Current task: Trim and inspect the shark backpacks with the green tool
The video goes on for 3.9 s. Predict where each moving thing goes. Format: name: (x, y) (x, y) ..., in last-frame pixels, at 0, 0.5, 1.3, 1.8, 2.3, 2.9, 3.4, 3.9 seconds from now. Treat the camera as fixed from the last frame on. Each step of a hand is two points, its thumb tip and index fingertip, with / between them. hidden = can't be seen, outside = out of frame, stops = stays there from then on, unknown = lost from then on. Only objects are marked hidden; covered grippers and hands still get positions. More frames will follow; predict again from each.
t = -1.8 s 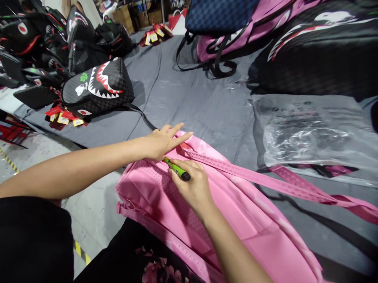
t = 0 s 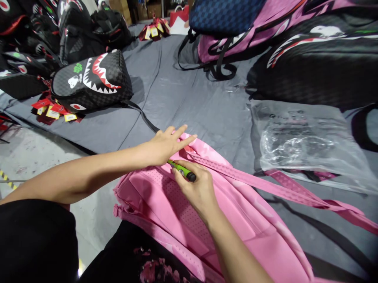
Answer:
pink shark backpack: (213, 216) (212, 218) (188, 211) (193, 212) (208, 252) (205, 241) (191, 220) (179, 215)
green trimming tool: (183, 171) (181, 171) (330, 177) (313, 201) (266, 267) (253, 194) (181, 173) (173, 175)
small black card: hidden hidden hidden hidden (226, 201) (213, 169) (171, 168) (166, 169)
left hand: (168, 151)/(195, 137) (168, 151)/(195, 136) (164, 149)/(191, 136) (169, 151)/(191, 135) (232, 190)/(221, 181) (169, 178)/(171, 161) (156, 174)/(158, 168) (151, 172)/(154, 166)
right hand: (177, 169)/(173, 163) (176, 170)/(173, 163) (321, 177)/(325, 176) (367, 188)/(353, 185) (265, 236)/(241, 211) (235, 184)/(223, 178) (189, 174)/(184, 178) (183, 172)/(179, 176)

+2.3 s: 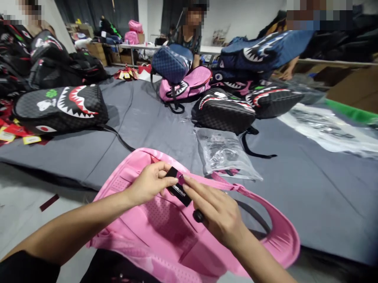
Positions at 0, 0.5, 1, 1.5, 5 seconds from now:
pink shark backpack: (171, 220) (171, 220) (162, 212) (153, 209) (156, 105)
green trimming tool: (198, 215) (194, 182) (153, 181) (147, 184) (217, 96)
small black card: (179, 186) (173, 171) (145, 178) (141, 180) hidden
left hand: (181, 178)/(176, 176) (144, 183)/(145, 170) (133, 184)/(135, 178) (129, 183)/(132, 176) (114, 118)/(112, 124)
right hand: (198, 201)/(184, 187) (185, 178)/(179, 176) (159, 181)/(156, 185) (155, 180)/(152, 184) (208, 96)/(207, 99)

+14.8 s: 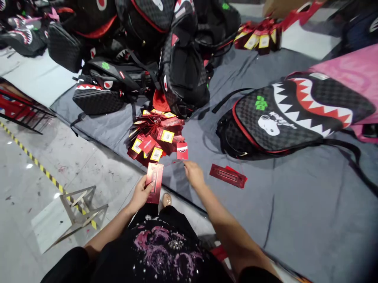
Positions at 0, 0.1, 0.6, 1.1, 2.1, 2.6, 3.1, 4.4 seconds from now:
long dark red tag card: (154, 182) (153, 178) (153, 156) (179, 143) (202, 149) (207, 149) (193, 155) (198, 150)
small red tag with string: (182, 150) (182, 149) (182, 147) (176, 128) (190, 136) (191, 135) (187, 134) (187, 132)
left hand: (154, 181)/(155, 178) (153, 176)/(154, 174) (155, 156)/(158, 155) (181, 147)/(180, 150) (203, 158)/(200, 161) (200, 160)/(198, 163) (199, 153)/(196, 160) (199, 160)/(198, 162)
right hand: (187, 166)/(185, 163) (177, 164)/(178, 161) (175, 158)/(176, 162) (179, 156)/(183, 158) (202, 159)/(204, 161) (207, 151)/(205, 153) (232, 140)/(228, 149) (226, 147)/(219, 149)

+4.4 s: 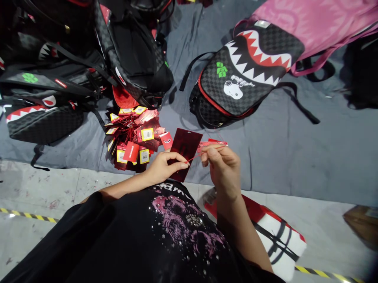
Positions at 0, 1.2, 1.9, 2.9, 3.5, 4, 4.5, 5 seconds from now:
long dark red tag card: (184, 153) (177, 159) (173, 157) hidden (159, 158) (168, 156) (174, 161) (172, 164)
small red tag with string: (167, 141) (166, 136) (167, 139) (168, 141) (171, 148) (177, 147) (178, 148) (178, 150)
left hand: (189, 165)/(188, 166) (182, 167)/(176, 172) (175, 166)/(171, 171) unknown
right hand: (209, 148)/(203, 151) (198, 158)/(199, 156) (186, 168)/(184, 159) (177, 143)/(178, 144) (172, 150)/(173, 151) (192, 141)/(190, 146) (187, 147)/(183, 147) (184, 150)/(181, 151)

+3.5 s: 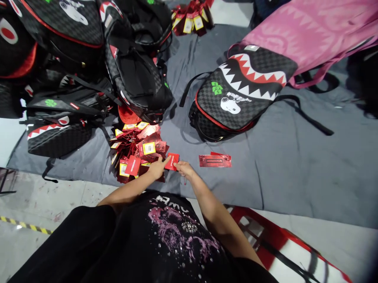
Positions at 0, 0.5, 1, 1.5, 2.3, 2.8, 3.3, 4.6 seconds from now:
long dark red tag card: (161, 172) (168, 170) (174, 176) (172, 179) (169, 176) (171, 180) (169, 185) (244, 172)
small red tag with string: (172, 161) (177, 161) (178, 163) (178, 165) (178, 172) (177, 173) (182, 175) (251, 172)
left hand: (164, 170)/(170, 158) (175, 161)/(176, 158) (177, 166)/(177, 164) (175, 168)/(177, 164) (170, 162)/(169, 168) (175, 169)/(174, 168) (174, 172)/(178, 173) (141, 148)/(123, 135)
right hand: (173, 163)/(174, 164) (191, 156)/(190, 160) (185, 162)/(182, 162) (182, 165)/(180, 165) (179, 174)/(173, 171) (178, 179)/(171, 176) (183, 178)/(181, 170) (228, 152)/(225, 150)

